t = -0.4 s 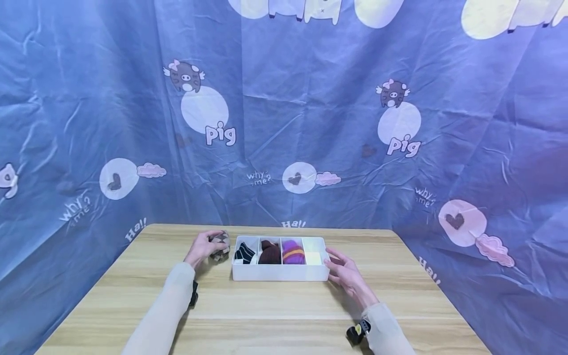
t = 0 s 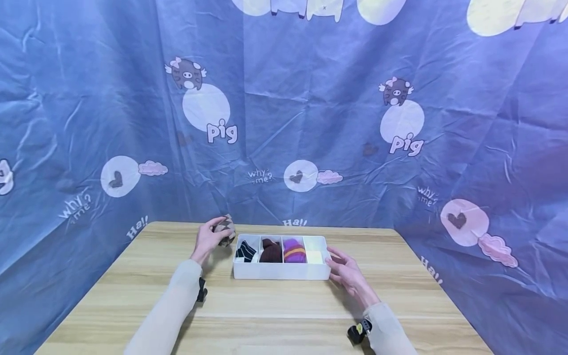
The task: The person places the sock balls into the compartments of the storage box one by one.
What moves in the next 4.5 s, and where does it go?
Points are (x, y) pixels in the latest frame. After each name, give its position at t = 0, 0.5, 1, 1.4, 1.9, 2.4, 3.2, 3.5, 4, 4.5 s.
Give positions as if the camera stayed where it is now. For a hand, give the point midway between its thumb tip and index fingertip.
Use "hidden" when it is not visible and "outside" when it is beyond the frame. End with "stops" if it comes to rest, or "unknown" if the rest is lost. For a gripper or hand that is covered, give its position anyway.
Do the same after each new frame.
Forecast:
gray and beige checkered sock ball: (225, 231) (249, 228) (266, 232) (282, 236) (296, 242) (308, 242) (317, 252) stops
left hand: (232, 226) (257, 225) (276, 229) (292, 231) (305, 236) (316, 239) (328, 250) (328, 253) (320, 251) (302, 243)

